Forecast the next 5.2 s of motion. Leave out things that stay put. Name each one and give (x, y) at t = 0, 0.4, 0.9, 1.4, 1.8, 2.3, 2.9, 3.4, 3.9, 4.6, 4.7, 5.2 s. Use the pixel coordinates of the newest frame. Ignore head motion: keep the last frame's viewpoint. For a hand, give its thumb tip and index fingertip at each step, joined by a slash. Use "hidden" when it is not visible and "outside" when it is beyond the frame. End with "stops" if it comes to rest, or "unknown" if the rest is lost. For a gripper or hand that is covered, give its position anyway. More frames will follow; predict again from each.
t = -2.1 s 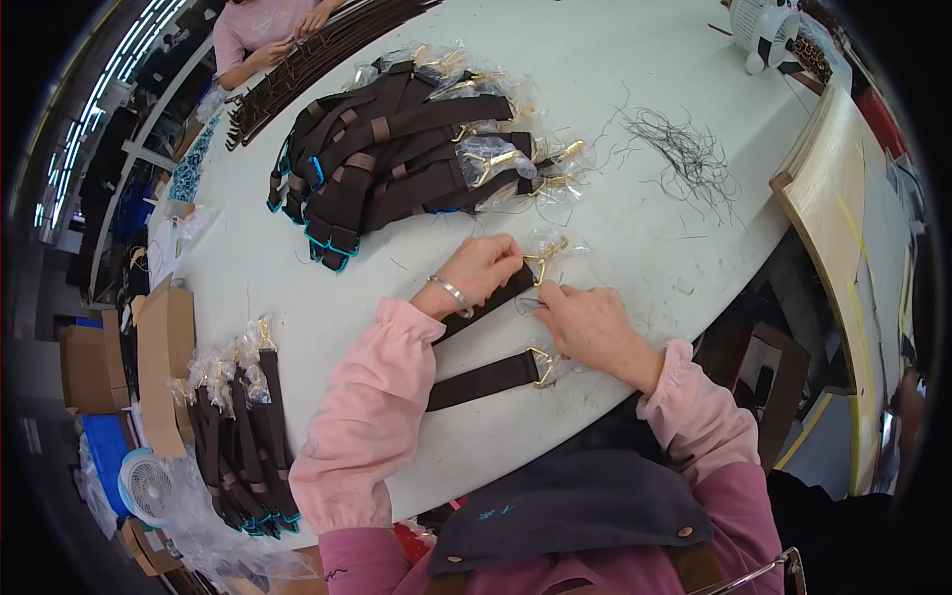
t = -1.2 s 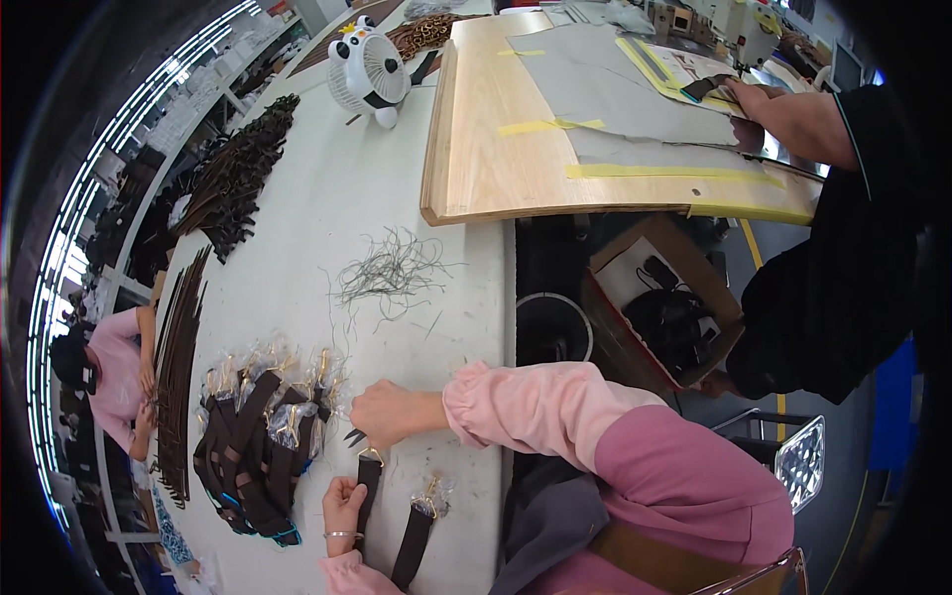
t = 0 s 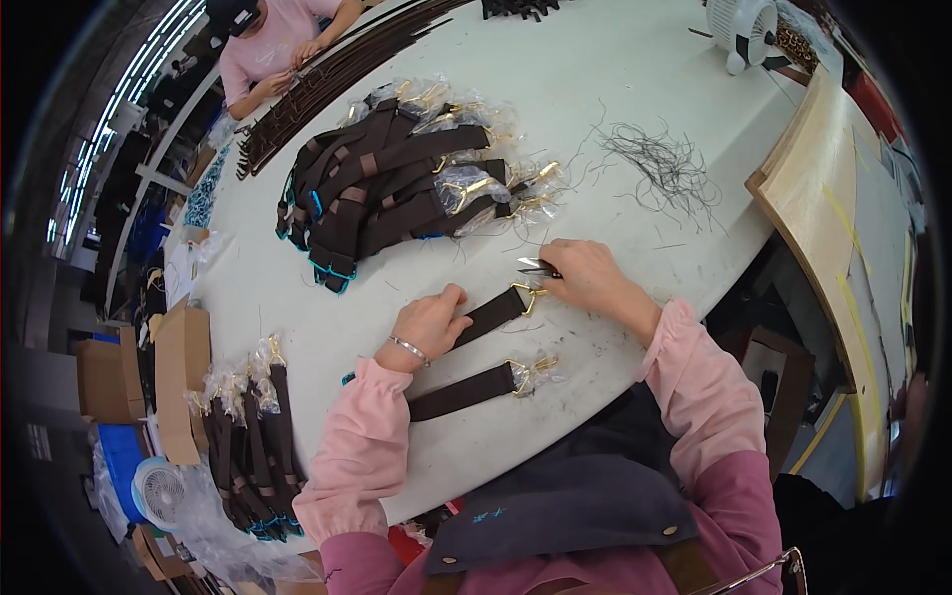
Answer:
metal thread snips with red cord: (541, 268) (551, 270) (528, 267) (531, 269) (529, 282) (520, 286) (516, 289) (515, 291) (512, 292) (543, 281) (543, 276) (544, 271)
brown strap with gold clasp: (458, 332) (445, 336) (443, 337) (439, 339) (435, 340) (427, 340) (427, 340) (428, 339) (427, 339) (457, 336) stops
left hand: (469, 316)/(459, 296) (493, 306)/(497, 299) (497, 300)/(498, 294) (509, 303)/(502, 292) (497, 305)/(499, 297) (497, 296)/(498, 294) (498, 296)/(497, 293) (495, 295)/(496, 291) (496, 293)/(496, 291) (497, 269)/(498, 282) (494, 270)/(497, 284) (522, 319)/(507, 300)
right hand: (547, 281)/(550, 268) (551, 283)/(552, 266) (533, 281)/(538, 260) (534, 282)/(540, 264) (536, 293)/(539, 274) (530, 292)/(530, 280) (528, 293)/(534, 284) (525, 296)/(531, 285) (522, 297)/(527, 287) (554, 294)/(559, 278) (555, 289)/(559, 273) (551, 284)/(550, 267)

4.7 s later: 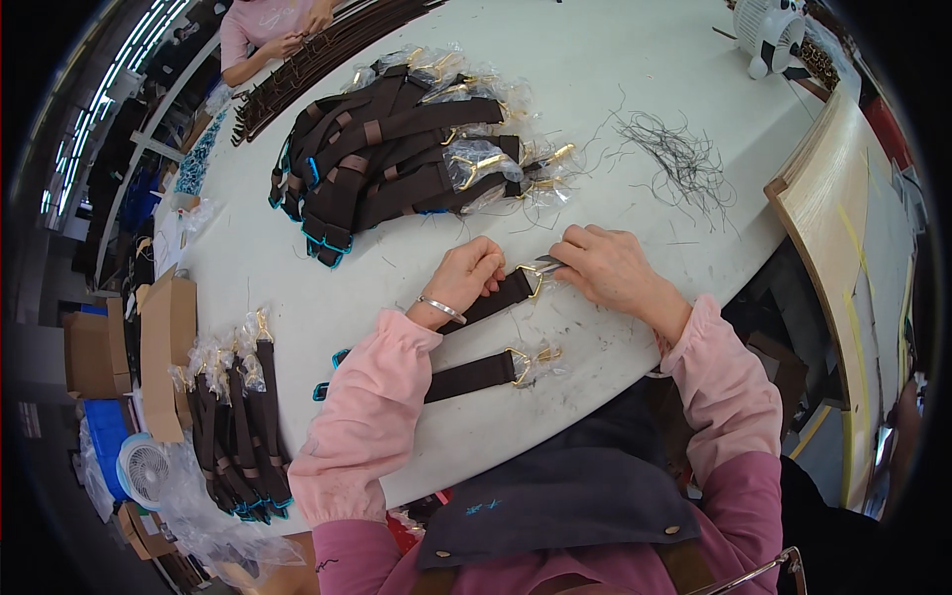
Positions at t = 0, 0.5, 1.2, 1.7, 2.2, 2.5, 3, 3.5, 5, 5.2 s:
metal thread snips with red cord: (549, 263) (550, 258) (563, 228) (558, 219) (563, 217) (583, 221) (564, 292) (555, 290) (582, 274) (580, 248)
brown strap with gold clasp: (454, 321) (452, 320) (471, 300) (452, 290) (461, 285) (462, 297) (474, 315) (477, 315) (464, 315) (470, 300)
left hand: (497, 253)/(499, 268) (522, 306)/(508, 285) (501, 279)/(492, 274) (480, 268)/(470, 267) (498, 259)/(487, 257) (509, 267)/(502, 269) (529, 274)/(526, 274) (534, 272)/(531, 273) (531, 193)/(518, 154) (482, 311)/(472, 276)
right hand: (560, 277)/(566, 261) (556, 272)/(557, 254) (556, 244)/(564, 232) (551, 232)/(561, 219) (556, 229)/(565, 216) (575, 234)/(585, 220) (565, 306)/(580, 296) (562, 304)/(574, 299) (573, 286)/(587, 262) (582, 258)/(591, 244)

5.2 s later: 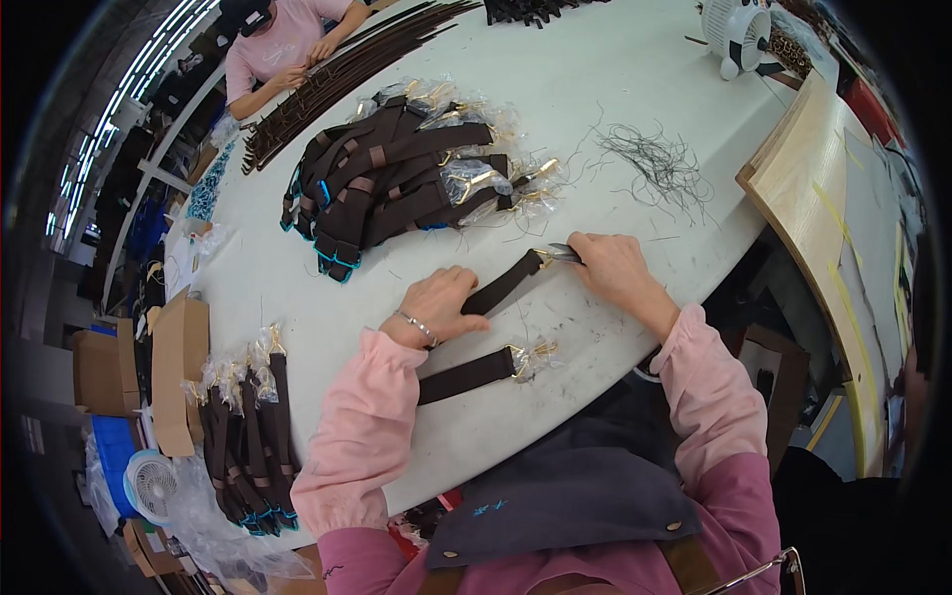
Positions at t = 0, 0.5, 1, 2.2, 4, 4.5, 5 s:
metal thread snips with red cord: (567, 253) (598, 265) (566, 315) (434, 366) (522, 232) (530, 250) (552, 282)
brown strap with gold clasp: (469, 308) (434, 312) (427, 386) (236, 441) hidden hidden hidden
brown strap with gold clasp: (442, 384) (442, 384) (428, 394) (223, 449) hidden hidden hidden
brown strap with gold clasp: hidden hidden hidden hidden (427, 267) (454, 311) (462, 350)
left hand: (481, 318)/(469, 287) (413, 345)/(402, 313) (360, 419)/(355, 406) (278, 485)/(232, 448) (404, 308)/(390, 301) (452, 327)/(450, 291) (451, 358)/(461, 341)
right hand: (570, 262)/(576, 248) (595, 269)/(593, 261) (551, 325)/(550, 308) (444, 361)/(418, 342) (526, 224)/(513, 208) (539, 263)/(532, 245) (552, 290)/(556, 278)

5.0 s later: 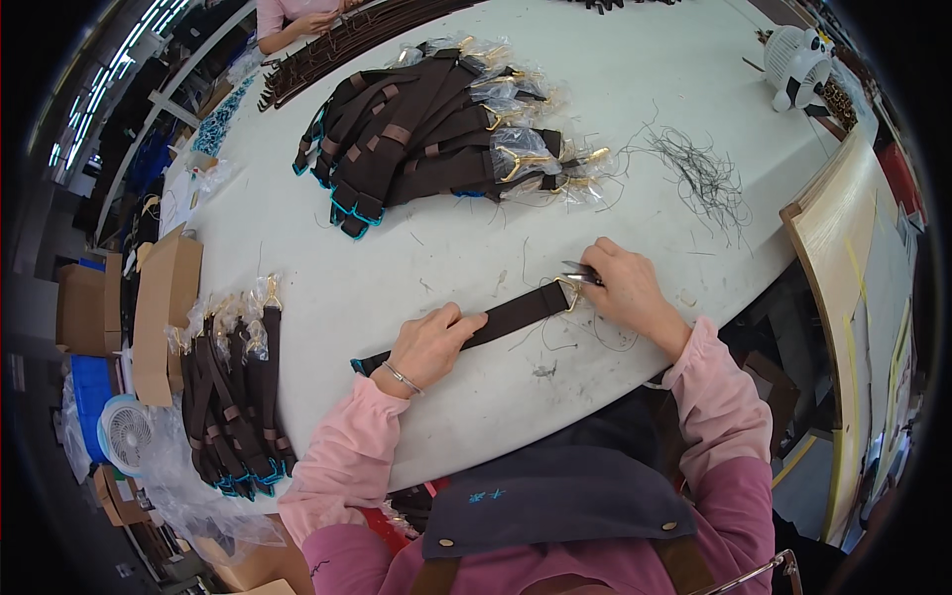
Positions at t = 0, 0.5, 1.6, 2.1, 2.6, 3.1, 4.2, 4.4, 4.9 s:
metal thread snips with red cord: (585, 274) (583, 273) (698, 158) (732, 77) (672, 198) (604, 211) (564, 230) (550, 245) (549, 252)
brown strap with gold clasp: hidden hidden (650, 109) (612, 39) (480, 235) (434, 281) (454, 290) stops
left hand: (465, 335)/(480, 320) (527, 308)/(528, 286) outside (620, 165)/(604, 110) (413, 266)/(419, 238) (405, 283)/(397, 280) (520, 264)/(513, 255) (521, 253)/(517, 252) (522, 251)/(518, 250)
right hand: (583, 282)/(590, 270) (586, 283)/(591, 270) (673, 160)/(698, 172) (790, 2)/(687, 27) (665, 202)/(622, 189) (585, 224)/(581, 212) (568, 249)/(567, 227) (562, 256)/(559, 240) (562, 260)/(558, 247)

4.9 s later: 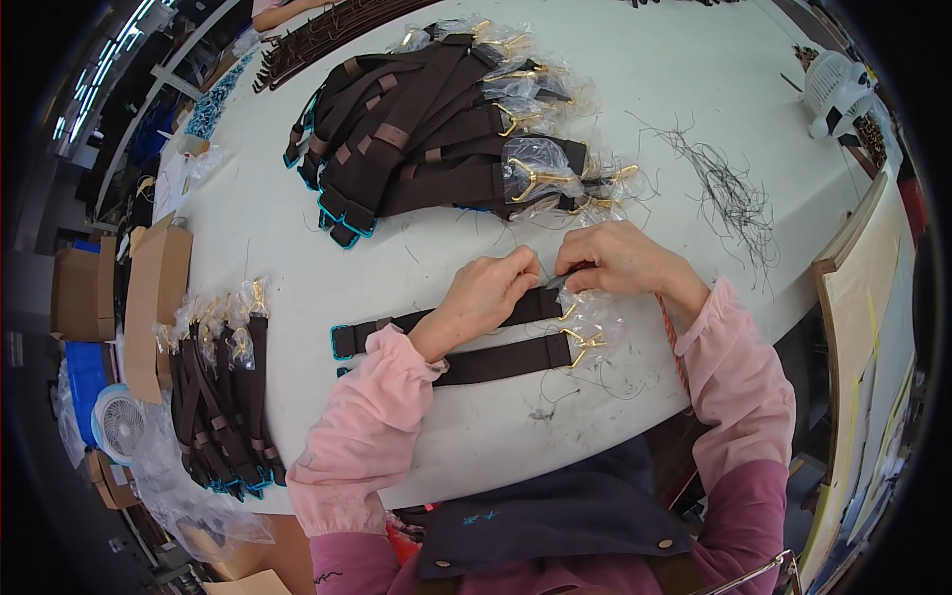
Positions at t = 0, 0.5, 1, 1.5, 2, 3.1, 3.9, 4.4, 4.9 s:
metal thread snips with red cord: (561, 280) (558, 282) (551, 283) (579, 339) (578, 322) (566, 311) (562, 310) (550, 311) (593, 269)
left hand: (530, 276)/(526, 274) (523, 269)/(518, 271) (521, 270)/(516, 270) (551, 237)/(551, 243) (537, 303)/(546, 283) (544, 292)/(549, 282) (530, 296)/(524, 274) (529, 302)/(526, 296) (497, 306)/(491, 279)
right hand: (574, 290)/(571, 274) (574, 291)/(575, 276) (566, 292)/(567, 277) (590, 343)/(598, 329) (588, 334)/(596, 313) (573, 325)/(586, 314) (572, 322)/(584, 314) (560, 323)/(574, 318) (583, 297)/(594, 271)

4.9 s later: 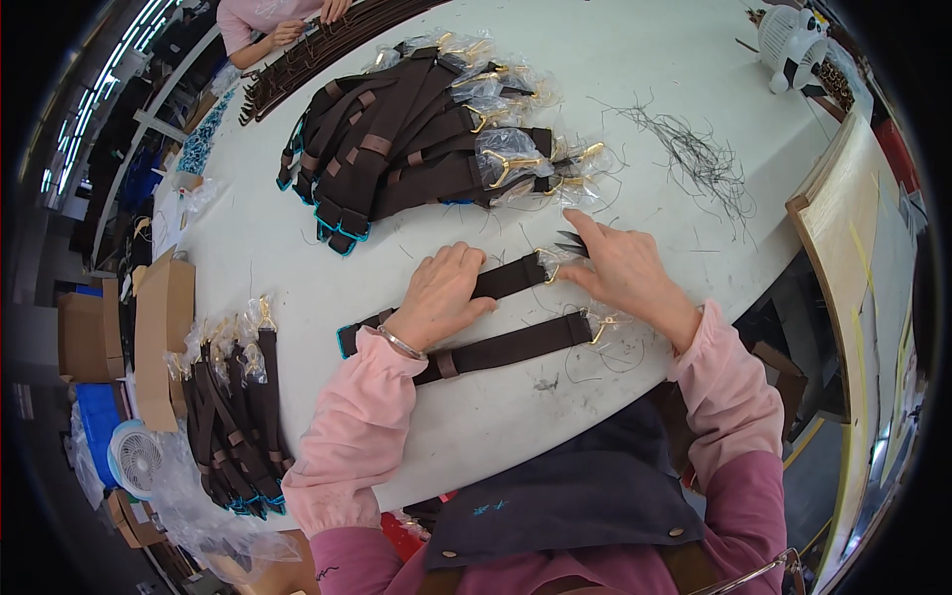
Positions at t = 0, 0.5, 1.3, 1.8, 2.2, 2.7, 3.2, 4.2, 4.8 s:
metal thread snips with red cord: (574, 244) (580, 304) (566, 271) (539, 262) (525, 271) (536, 263) (540, 274) (544, 268) (529, 282)
brown strap with gold clasp: (449, 296) (443, 289) (436, 313) (432, 319) (431, 320) (430, 321) (436, 320) stops
left hand: (490, 291)/(481, 267) (454, 289)/(464, 271) (515, 292)/(508, 279) (505, 279)/(506, 275) (506, 279)/(506, 274) (502, 277)/(503, 271) (511, 287)/(512, 280) (519, 298)/(512, 302) (518, 296)/(512, 301)
right hand: (569, 272)/(575, 245) (592, 304)/(578, 283) (559, 285)/(579, 270) (545, 276)/(545, 253) (537, 279)/(538, 267) (544, 273)/(544, 260) (551, 281)/(555, 267) (556, 279)/(556, 261) (553, 283)/(548, 277)

